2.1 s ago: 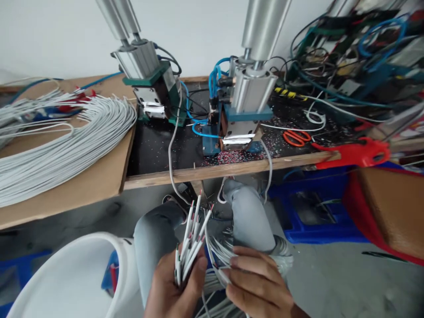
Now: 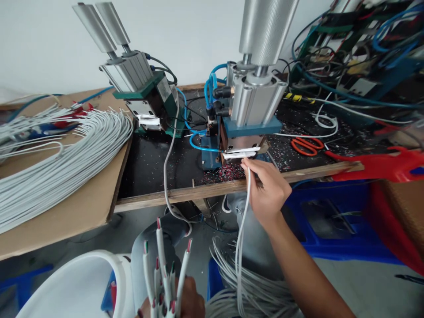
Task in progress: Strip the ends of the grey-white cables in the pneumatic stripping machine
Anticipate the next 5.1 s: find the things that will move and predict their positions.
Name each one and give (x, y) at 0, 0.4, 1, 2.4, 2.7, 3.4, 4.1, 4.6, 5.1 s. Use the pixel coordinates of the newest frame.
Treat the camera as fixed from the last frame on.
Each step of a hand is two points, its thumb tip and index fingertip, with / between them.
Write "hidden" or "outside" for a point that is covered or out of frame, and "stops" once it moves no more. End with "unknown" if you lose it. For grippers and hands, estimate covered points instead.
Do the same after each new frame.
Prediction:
bundle of grey-white cables: hidden (184, 262) outside (220, 301) (209, 257) (235, 259) (180, 254) (192, 268) (199, 261)
single grey-white cable: (241, 234) (248, 313) outside outside outside hidden hidden hidden hidden
single grey-white cable: hidden hidden hidden hidden hidden (253, 246) outside outside outside
right hand: (247, 171)/(243, 161) (243, 250)/(237, 253) outside outside (261, 274)/(259, 261) (269, 228)/(260, 236) (206, 273)/(207, 284) (210, 297)/(203, 304) (219, 276)/(210, 275)

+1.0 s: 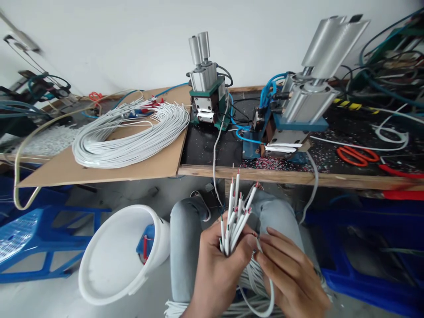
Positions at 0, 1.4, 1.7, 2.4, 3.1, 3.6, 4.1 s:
bundle of grey-white cables: (233, 225) (256, 224) (246, 208) (267, 212) (225, 201) (230, 214) (235, 213)
single grey-white cable: (270, 305) (287, 300) (286, 271) hidden hidden hidden hidden
single grey-white cable: hidden hidden hidden (283, 208) (243, 268) (249, 270) (251, 275)
left hand: (255, 231)/(254, 245) (273, 228)/(274, 239) (260, 214)/(254, 218) (279, 217)/(272, 228) (237, 207)/(236, 215) (232, 230)/(233, 229) (243, 220)/(244, 223)
right hand: (268, 270)/(261, 262) (273, 268)/(274, 256) (281, 243)/(283, 227) (300, 198)/(290, 204) (243, 217)/(241, 225) (243, 232)/(237, 235) (248, 228)/(241, 225)

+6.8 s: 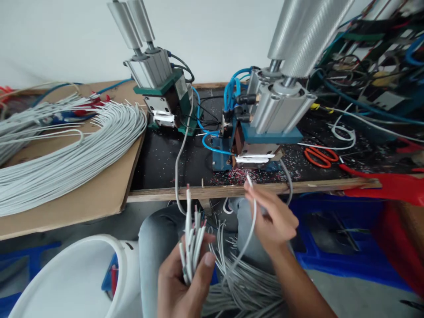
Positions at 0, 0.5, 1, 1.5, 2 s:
bundle of grey-white cables: (192, 247) (201, 257) (201, 253) (207, 249) (205, 255)
single grey-white cable: (249, 237) outside hidden hidden hidden
single grey-white cable: hidden hidden hidden (222, 247) outside
left hand: (215, 243)/(213, 239) (219, 260)/(219, 266) (214, 261)/(217, 260) (216, 259)/(220, 256) (220, 265)/(219, 273)
right hand: (251, 201)/(250, 193) (235, 289)/(219, 289) (243, 248)/(234, 230) (233, 254)/(229, 253) (226, 272)/(224, 288)

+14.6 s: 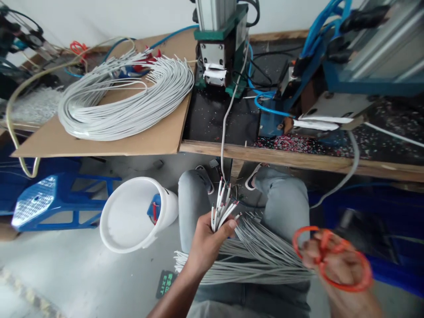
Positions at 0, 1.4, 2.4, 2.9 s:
orange-handled scissors: (329, 257) (260, 257) (261, 255) (259, 253)
left hand: (235, 219)/(233, 228) (241, 228)/(238, 228) (241, 230)/(236, 230) (238, 227)/(235, 235)
right hand: (312, 256)/(298, 238) (248, 250)/(262, 252) (251, 248)/(265, 253) (248, 251)/(260, 249)

